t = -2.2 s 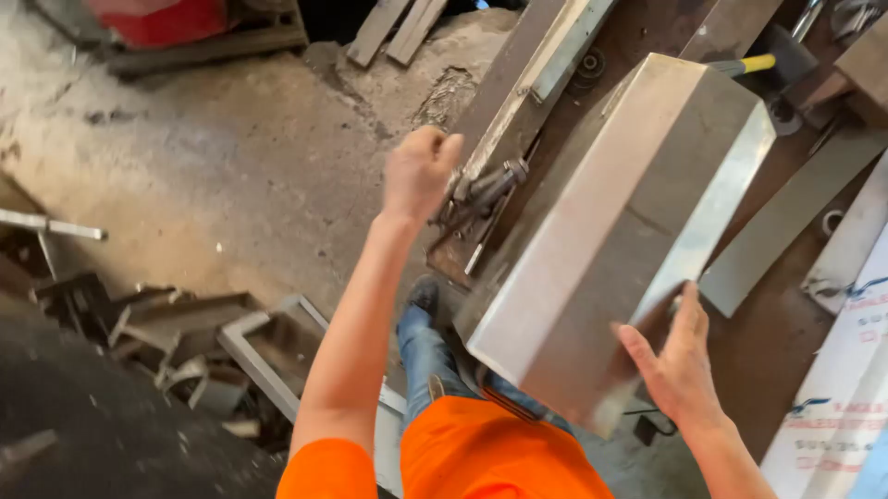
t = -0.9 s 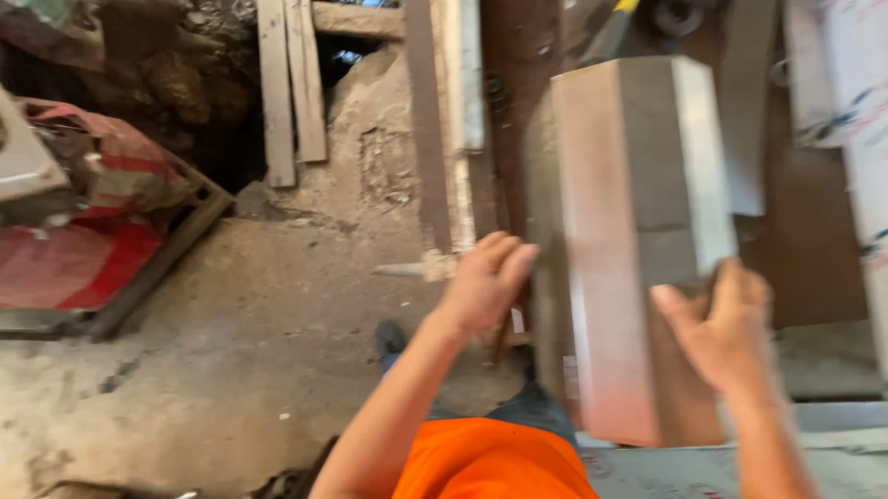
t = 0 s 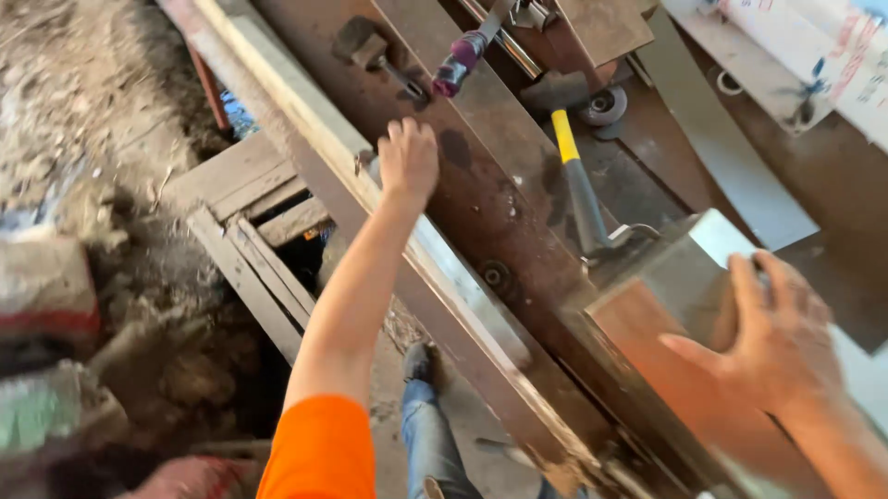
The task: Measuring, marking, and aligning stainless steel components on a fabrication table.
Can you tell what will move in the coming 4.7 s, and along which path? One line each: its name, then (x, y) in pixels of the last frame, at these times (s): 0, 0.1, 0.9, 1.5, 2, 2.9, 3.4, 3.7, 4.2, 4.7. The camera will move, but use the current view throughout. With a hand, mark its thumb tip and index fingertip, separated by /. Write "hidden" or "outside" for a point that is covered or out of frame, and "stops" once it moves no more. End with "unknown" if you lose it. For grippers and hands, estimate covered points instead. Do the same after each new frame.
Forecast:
black-handled paintbrush: (377, 58) (383, 60) (504, 136) outside outside outside outside outside outside outside
left hand: (428, 146)/(425, 145) (410, 104)/(407, 95) (456, 102)/(461, 82) outside outside outside outside outside outside outside
right hand: (669, 338)/(743, 257) (678, 342)/(755, 263) (668, 338)/(743, 275) outside outside outside outside outside outside outside

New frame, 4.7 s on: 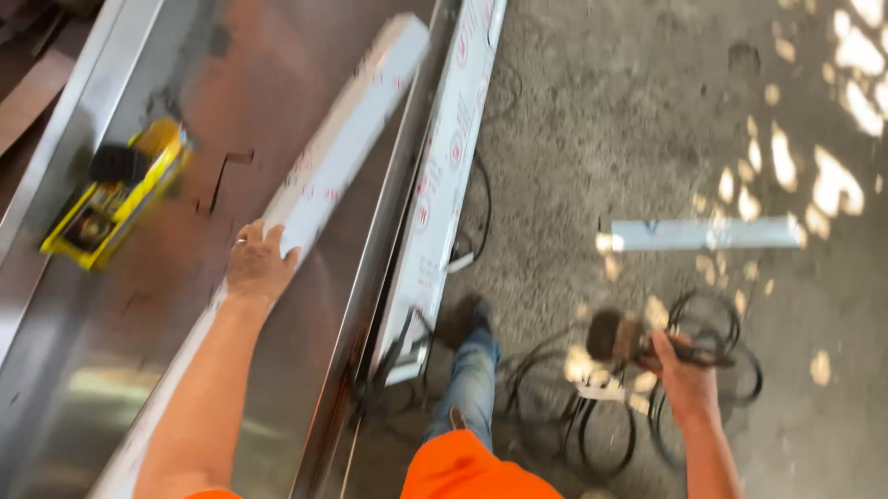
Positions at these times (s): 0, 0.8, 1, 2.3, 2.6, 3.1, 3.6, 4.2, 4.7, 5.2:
black-handled paintbrush: (652, 347) outside outside outside outside outside outside outside (239, 22) outside
long film-covered steel profile: (264, 256) (286, 215) (291, 191) (268, 194) (264, 190) (267, 187) (270, 187) (256, 195) (244, 196) (248, 196)
left hand: (297, 256)/(278, 231) (324, 101)/(292, 110) (313, 106)/(289, 128) (312, 143)/(302, 166) (312, 142)/(302, 164) (311, 138)/(300, 161) (307, 140)/(297, 162) stops
right hand: (660, 336)/(654, 334) outside outside outside outside outside outside outside (249, 16)/(236, 19) outside

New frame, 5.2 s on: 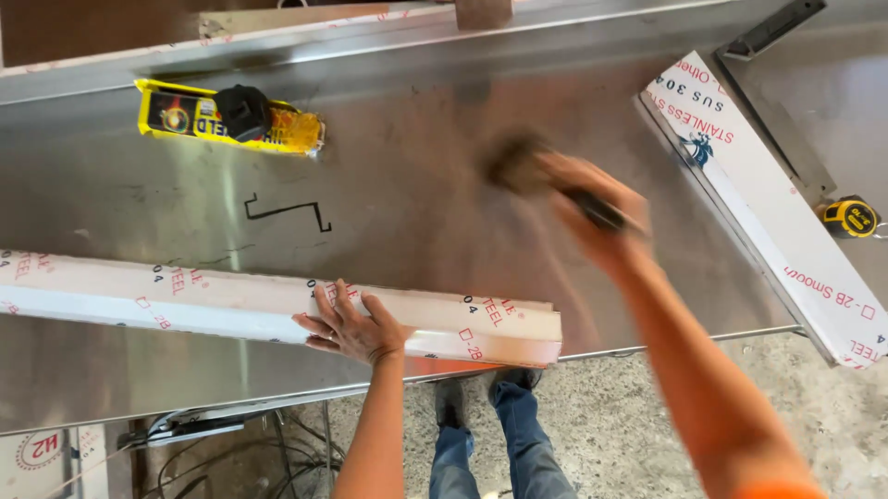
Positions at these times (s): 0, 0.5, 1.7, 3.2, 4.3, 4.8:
black-handled paintbrush: (552, 183) (719, 322) (876, 421) outside stops
long film-covered steel profile: (236, 305) (241, 296) (282, 313) (312, 311) (269, 308) (261, 305)
short film-covered steel channel: (763, 211) (763, 211) (763, 211) (763, 211) (605, 180) (607, 182)
left hand: (367, 292)/(342, 280) (374, 287)/(350, 276) (370, 292)/(353, 281) (492, 402)/(468, 390) (455, 314)/(413, 302) (455, 313)/(414, 301)
right hand: (559, 199)/(556, 185) (725, 333)/(723, 323) (858, 403)/(876, 420) (869, 306)/outside (593, 288)/(651, 269) (597, 286)/(648, 260)

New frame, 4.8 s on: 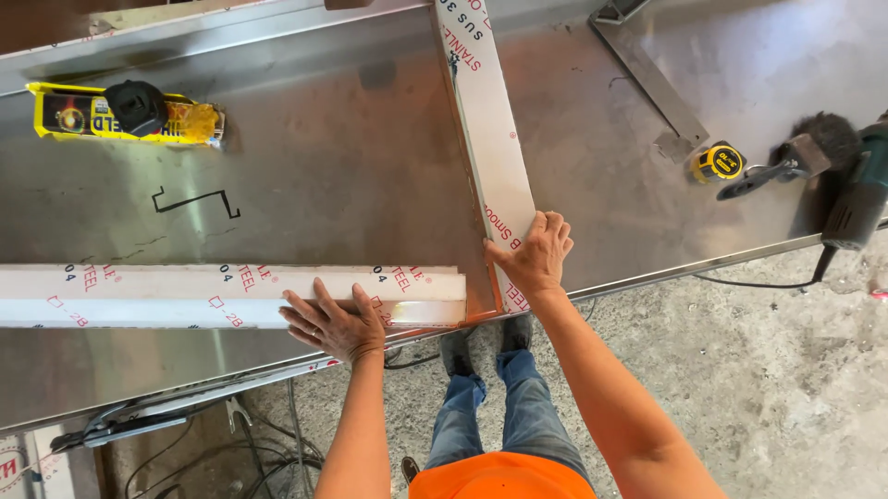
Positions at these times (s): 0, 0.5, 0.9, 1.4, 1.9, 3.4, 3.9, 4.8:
long film-covered steel profile: (164, 297) (191, 298) stops
short film-covered steel channel: (491, 150) (490, 145) (487, 136) (476, 149) (486, 229) (453, 241) (454, 249) (446, 251)
small flat metal scrap: (672, 147) (672, 147) (672, 147) (672, 147) (666, 144) (652, 179) (659, 175) (650, 185)
left hand: (356, 286)/(315, 278) (361, 280)/(315, 278) (535, 169)/(484, 122) (525, 163)/(481, 127) (519, 260)/(509, 201) (594, 228)/(569, 181) (591, 236)/(585, 201) (588, 233)/(583, 201)
right hand: (487, 247)/(531, 218) (486, 241)/(535, 211) (494, 239)/(537, 208) (634, 204)/(645, 197) (666, 162)/(685, 141) (654, 169)/(661, 170) (655, 180)/(654, 172) (653, 193)/(651, 188)

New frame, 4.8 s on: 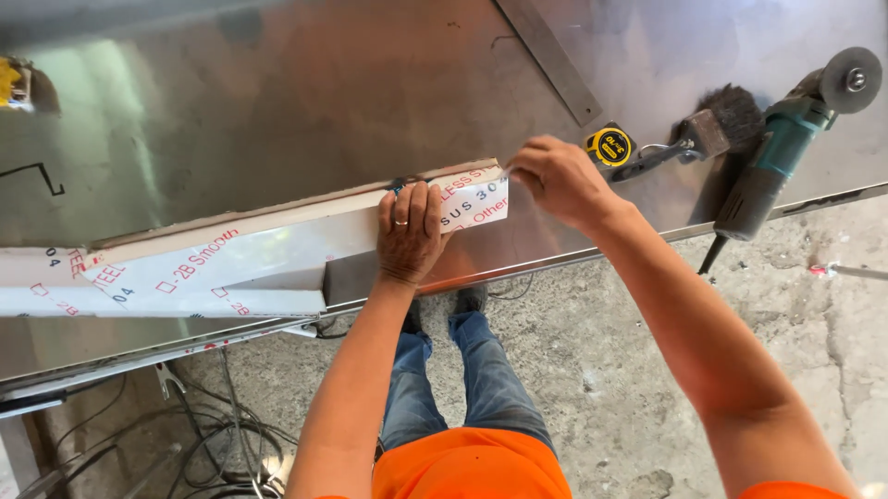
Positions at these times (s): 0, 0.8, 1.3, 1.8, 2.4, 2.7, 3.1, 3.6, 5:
short film-covered steel channel: (298, 238) (310, 225) (310, 224) (317, 220) (297, 204) (289, 200) (284, 195) (287, 194) (310, 223)
left hand: (458, 221)/(436, 188) (460, 223)/(426, 162) (458, 223)/(425, 162) (459, 221)/(431, 153) (461, 194)/(437, 146) (455, 183)/(440, 155) (454, 176)/(438, 151) (454, 174)/(439, 153) (458, 223)/(429, 162)
right hand: (511, 181)/(509, 175) (496, 163)/(493, 159) (504, 179)/(493, 168) (496, 158)/(486, 154) (513, 166)/(497, 152) (508, 159)/(493, 142) (508, 153)/(493, 136) (510, 163)/(492, 145) (533, 189)/(540, 163)

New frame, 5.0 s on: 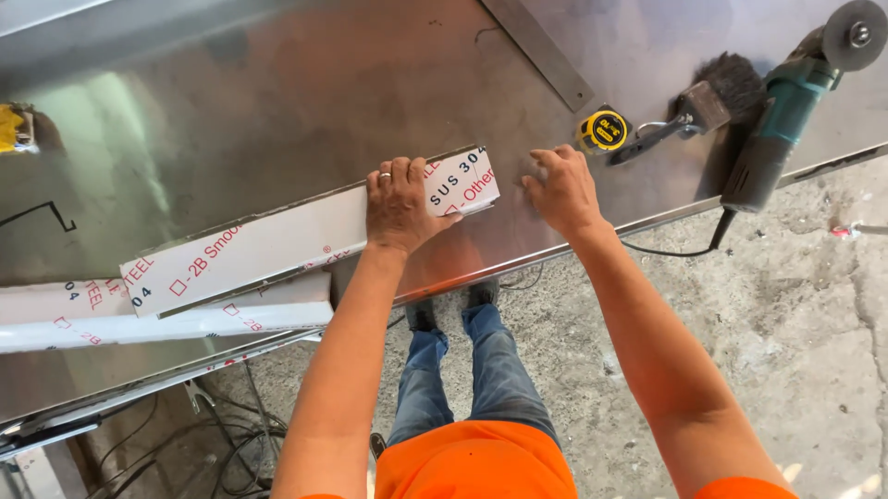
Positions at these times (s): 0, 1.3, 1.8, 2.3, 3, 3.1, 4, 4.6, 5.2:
small flat metal scrap: hidden (501, 178) (501, 182) (509, 190) (507, 191) (506, 191) (504, 195) (502, 186) (500, 187)
right hand: (528, 180)/(532, 152) (500, 178)/(501, 173) (496, 182)/(502, 188) (507, 188)/(508, 185) (499, 183)/(501, 187) stops

